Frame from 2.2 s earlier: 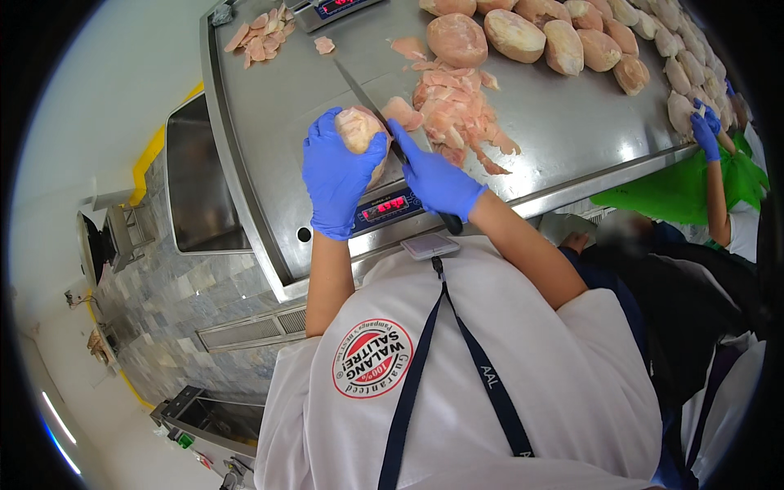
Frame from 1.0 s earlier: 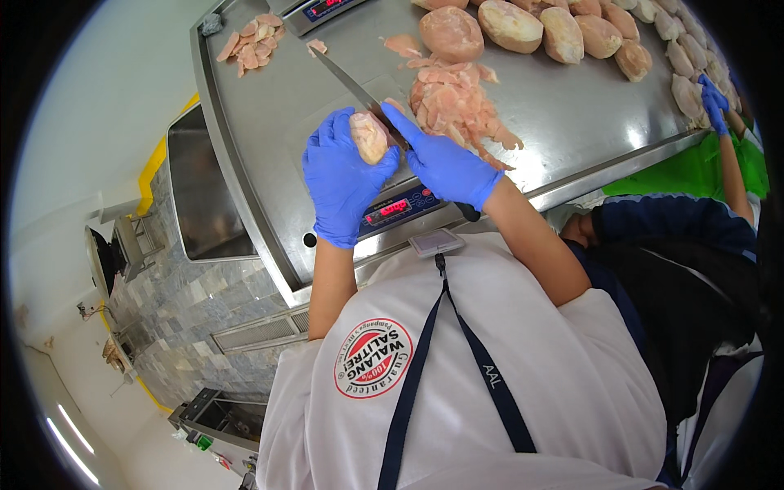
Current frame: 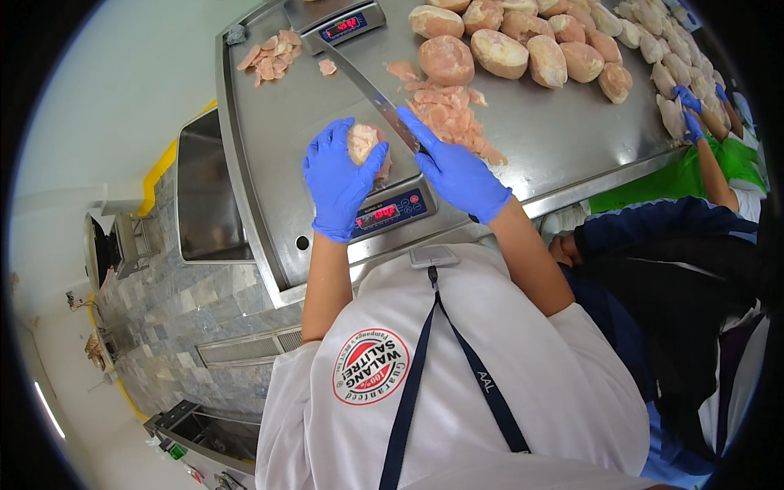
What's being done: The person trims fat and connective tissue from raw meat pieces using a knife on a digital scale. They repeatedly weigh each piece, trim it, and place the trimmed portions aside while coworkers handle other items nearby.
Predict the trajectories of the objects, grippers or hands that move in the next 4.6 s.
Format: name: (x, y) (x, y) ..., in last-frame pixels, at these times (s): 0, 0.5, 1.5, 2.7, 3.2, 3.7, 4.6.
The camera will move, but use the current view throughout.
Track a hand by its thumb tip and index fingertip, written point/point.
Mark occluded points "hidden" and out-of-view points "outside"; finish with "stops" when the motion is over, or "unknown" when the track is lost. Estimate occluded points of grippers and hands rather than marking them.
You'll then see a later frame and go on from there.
large black-handled knife: (392, 116) (368, 111) (388, 115) (382, 138) (393, 118) (370, 134) (336, 147)
left hand: (380, 147)/(351, 123) (384, 149)/(355, 125) (340, 131)/(326, 120) (360, 131)/(343, 122) (356, 150)/(325, 127) (383, 170)/(345, 121) (377, 172)/(355, 118)
right hand: (422, 159)/(404, 114) (395, 148)/(376, 107) (417, 152)/(397, 111) (402, 166)/(381, 125) (420, 152)/(399, 113) (408, 181)/(405, 149) (376, 174)/(405, 130)

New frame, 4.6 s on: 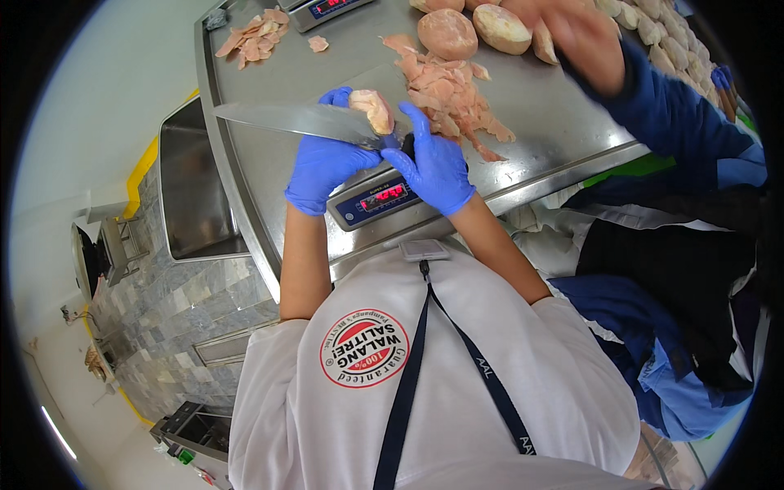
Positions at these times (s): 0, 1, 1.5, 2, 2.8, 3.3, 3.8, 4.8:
large black-handled knife: (337, 125) (342, 87) (362, 121) (382, 83) (385, 120) (350, 81) (341, 80) (362, 113)
round raw meat piece with fat cap: (370, 118) (365, 123) (358, 132) (365, 121) (369, 121) (363, 114) stops
left hand: (382, 151)/(356, 94) (390, 145)/(354, 92) (380, 149)/(364, 117) (382, 143)/(341, 99) (380, 140)/(344, 98) (382, 135)/(351, 101) (374, 133)/(350, 92) (378, 127)/(343, 98)
right hand: (383, 153)/(411, 105) (384, 121)/(390, 88) (408, 155)/(414, 113) (407, 123)/(410, 101) (407, 179)/(417, 147) (382, 130)/(392, 93) (380, 118)/(379, 88) (404, 133)/(407, 90)

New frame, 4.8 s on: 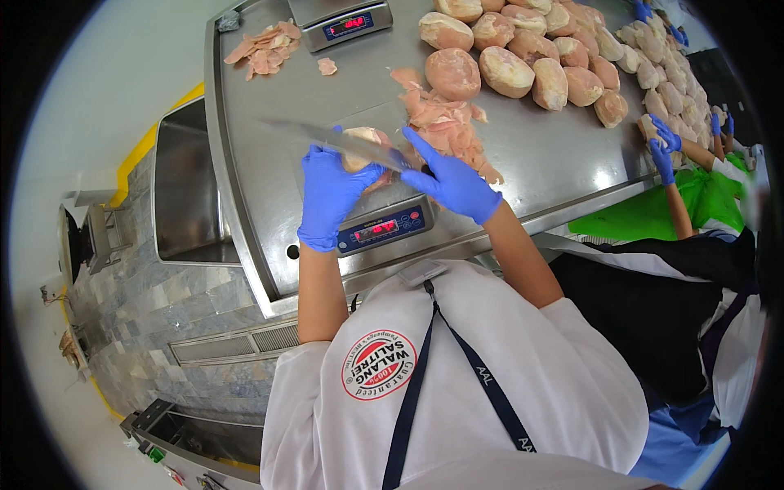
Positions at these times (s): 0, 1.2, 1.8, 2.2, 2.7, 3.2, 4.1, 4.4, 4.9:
large black-handled knife: (368, 149) (340, 126) (363, 123) (371, 104) (382, 137) (379, 113) (389, 133) (370, 134) (379, 118)
left hand: (382, 166)/(351, 131) (385, 164)/(365, 126) (377, 168)/(351, 121) (368, 161)/(350, 117) (381, 154)/(347, 121) (384, 153)/(358, 120) (386, 160)/(335, 123) (382, 162)/(338, 122) (372, 165)/(350, 121)
right hand: (406, 175)/(412, 131) (381, 151)/(380, 124) (395, 148)/(385, 136) (382, 126)/(378, 126) (414, 178)/(407, 146) (391, 139)/(385, 130) (411, 174)/(420, 144) (399, 174)/(401, 154) (380, 140)/(380, 140)

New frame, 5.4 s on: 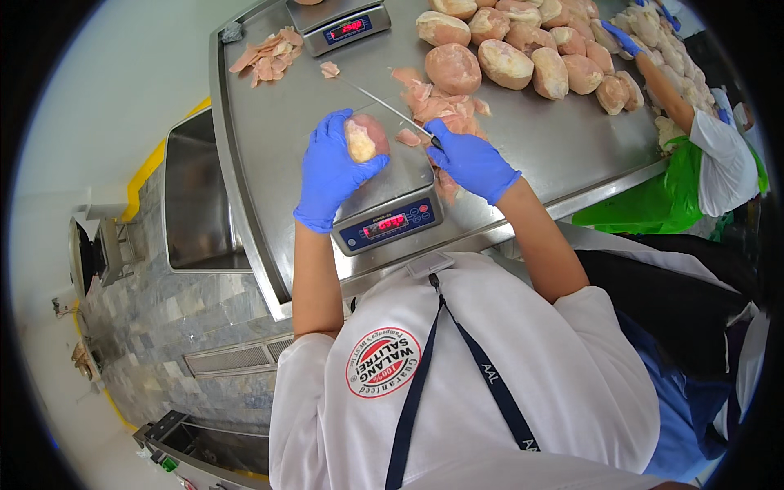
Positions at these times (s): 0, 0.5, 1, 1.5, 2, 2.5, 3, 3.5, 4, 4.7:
large black-handled knife: (416, 126) (365, 105) (398, 135) (387, 119) (397, 143) (434, 122) (430, 130) (450, 116) (422, 107) (388, 105)
round raw meat piece with fat cap: (364, 140) (370, 142) (369, 141) (372, 146) (368, 139) (376, 137) (366, 154) (366, 154) (378, 144) (354, 166)
left hand: (384, 160)/(349, 114) (388, 161)/(355, 118) (385, 161)/(358, 116) (383, 145)/(361, 120) (378, 131)/(347, 113) (394, 152)/(354, 112) (385, 157)/(341, 107) (361, 160)/(321, 110) (392, 171)/(360, 117) (361, 158)/(324, 130)
right hand: (431, 154)/(428, 132) (412, 156)/(382, 117) (427, 182)/(415, 144) (419, 160)/(401, 119) (418, 178)/(403, 136) (433, 158)/(441, 116) (432, 160)/(436, 118) (448, 147)/(457, 102) (417, 141)/(432, 96) (405, 156)/(401, 110)

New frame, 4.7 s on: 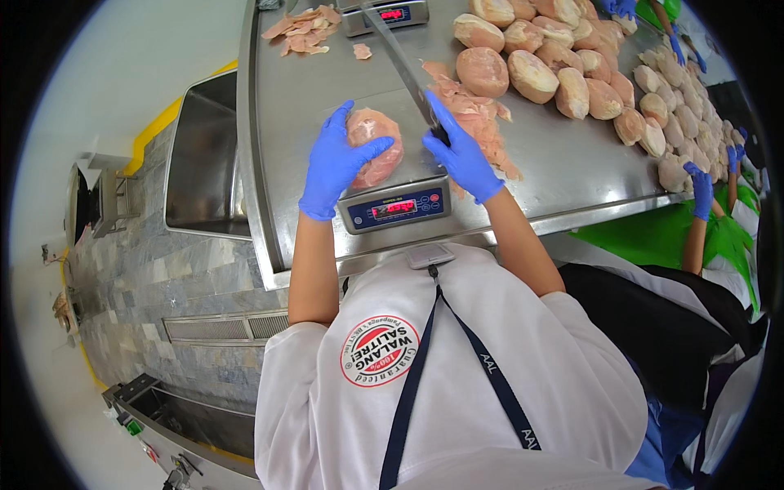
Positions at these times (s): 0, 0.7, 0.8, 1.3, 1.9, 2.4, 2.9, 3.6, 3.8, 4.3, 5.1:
large black-handled knife: (416, 92) (360, 145) (345, 134) (361, 140) (344, 134) (359, 144) (402, 94) (459, 105) stops
round raw meat piece with fat cap: (374, 145) (374, 144) (378, 140) (377, 142) (372, 151) (368, 150) (374, 149) (337, 174) (286, 190) (228, 159) hidden
large oval raw meat piece: (571, 93) (571, 93) (571, 93) (571, 93) (571, 93) (571, 93) (571, 93) (571, 93) (571, 93) (569, 83) (525, 193)
thin strip of meat trimming: hidden hidden (390, 116) (396, 122) (399, 120) (411, 136) (441, 111) hidden hidden hidden hidden
left hand: (382, 137)/(349, 106) (366, 131)/(355, 110) (368, 130)/(358, 109) (369, 130)/(365, 104) (373, 140)/(375, 115) (362, 133)/(369, 115) (375, 144)/(370, 117) (336, 184)/(321, 155) (265, 207)/(281, 181) (175, 194)/(176, 174) (529, 200)/(514, 185)
right hand: (425, 143)/(428, 99) (405, 173)/(423, 128) (395, 163)/(413, 116) (412, 156)/(421, 110) (396, 149)/(387, 106) (411, 158)/(405, 117) (411, 113)/(413, 107) (332, 190)/(335, 141) (312, 188)/(303, 141) (553, 79)/(573, 70) (535, 145)/(522, 156)

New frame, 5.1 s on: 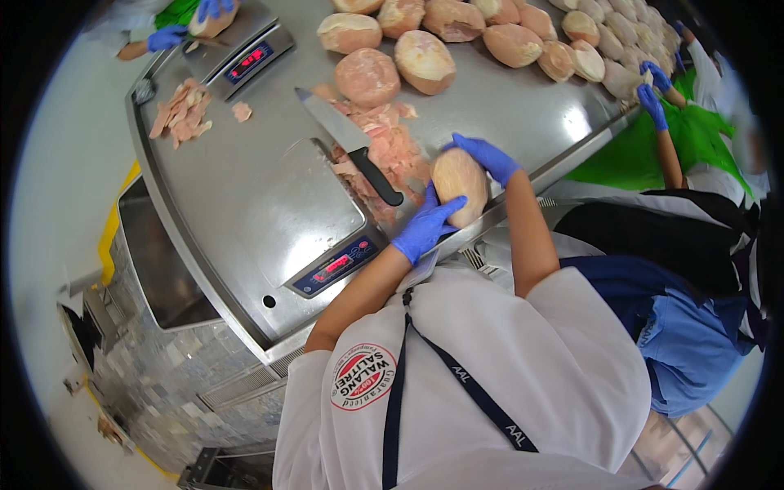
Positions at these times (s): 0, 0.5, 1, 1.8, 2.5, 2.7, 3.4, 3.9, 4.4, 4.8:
large black-handled knife: (352, 142) (352, 142) (366, 125) (360, 164) (308, 203) (318, 201) (339, 193) (293, 224) (301, 219) (296, 222)
large oval raw meat piece: (459, 186) (351, 205) (289, 229) (287, 227) (295, 220) (295, 220) (300, 213) (283, 217) (287, 220) (295, 217)
left hand: (464, 198)/(447, 180) (378, 245)/(305, 191) (309, 253)/(273, 230) (269, 221)/(257, 208) (322, 232)/(248, 194) (322, 232)/(244, 195) (301, 218)/(257, 182) (275, 223)/(240, 190) (294, 229)/(250, 191) (302, 234)/(259, 181)
right hand: (453, 131)/(445, 145) (367, 145)/(354, 131) (389, 158)/(395, 115) (367, 162)/(379, 189) (348, 239)/(348, 190) (357, 238)/(359, 189) (368, 243)/(371, 203) (332, 256)/(337, 199) (343, 246)/(345, 199) (337, 241)/(331, 186)

